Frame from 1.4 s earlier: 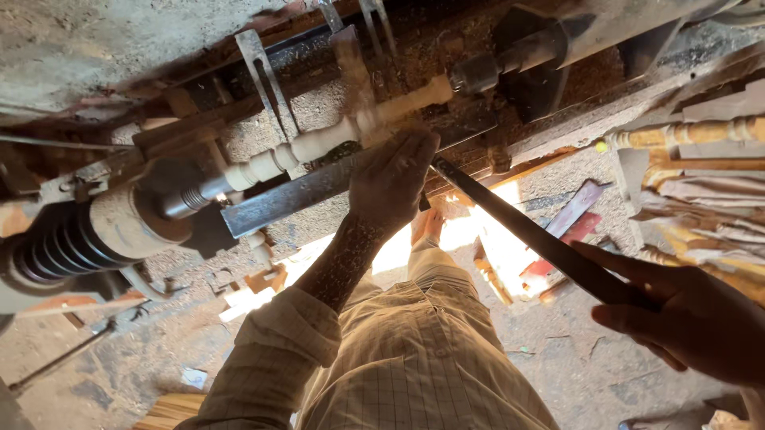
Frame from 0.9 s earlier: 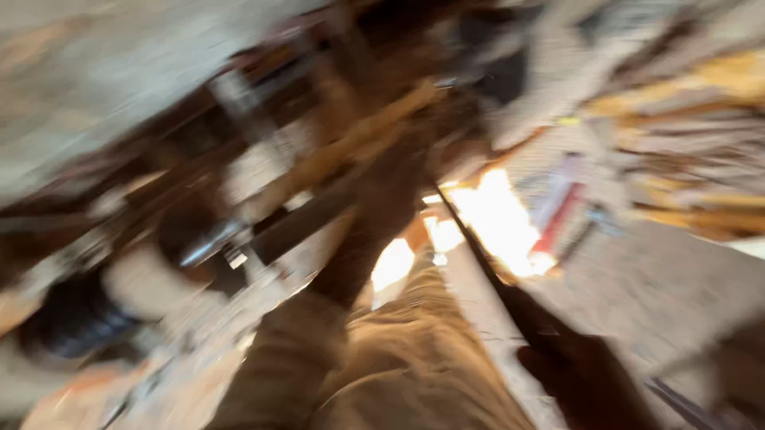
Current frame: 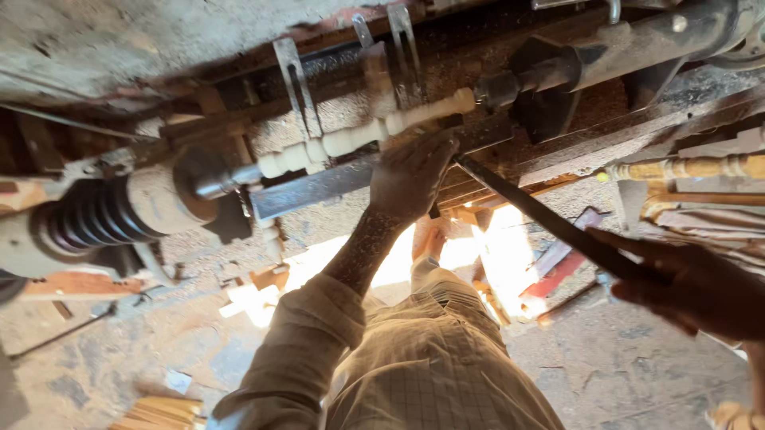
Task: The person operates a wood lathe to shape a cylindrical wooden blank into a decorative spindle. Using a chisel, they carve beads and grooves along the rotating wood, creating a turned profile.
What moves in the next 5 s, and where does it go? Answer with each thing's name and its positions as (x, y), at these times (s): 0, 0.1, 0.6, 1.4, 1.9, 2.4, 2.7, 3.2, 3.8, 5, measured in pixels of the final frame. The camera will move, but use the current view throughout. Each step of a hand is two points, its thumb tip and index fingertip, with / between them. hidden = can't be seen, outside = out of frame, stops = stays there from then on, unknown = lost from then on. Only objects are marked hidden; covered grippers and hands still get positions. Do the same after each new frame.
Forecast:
long dark turning chisel: (544, 215) (551, 208) (512, 247) (499, 252) (571, 198) (515, 245) (485, 254) (488, 253) (484, 254) (562, 191)
left hand: (454, 151)/(456, 142) (456, 155)/(458, 140) (478, 161)/(485, 137) (473, 163)/(486, 141) (471, 150)/(479, 134) (462, 160)/(475, 137) (468, 162)/(486, 141) (471, 160)/(484, 139) (463, 161)/(482, 141) (453, 146)/(464, 120)
right hand: (615, 293)/(600, 241) (639, 284)/(613, 234) (527, 345)/(550, 300) (506, 352)/(529, 303) (659, 268)/(638, 229) (545, 338)/(554, 285) (471, 344)/(505, 295) (482, 342)/(512, 299) (479, 343)/(509, 300) (619, 242)/(601, 200)

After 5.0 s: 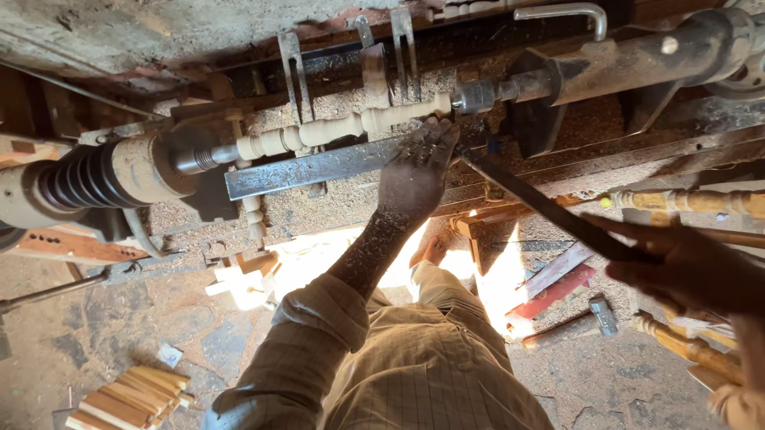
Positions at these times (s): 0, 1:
long dark turning chisel: (549, 209) (492, 260)
left hand: (444, 153)/(456, 128) (453, 168)/(458, 160)
right hand: (602, 268)/(590, 224) (512, 367)/(534, 307)

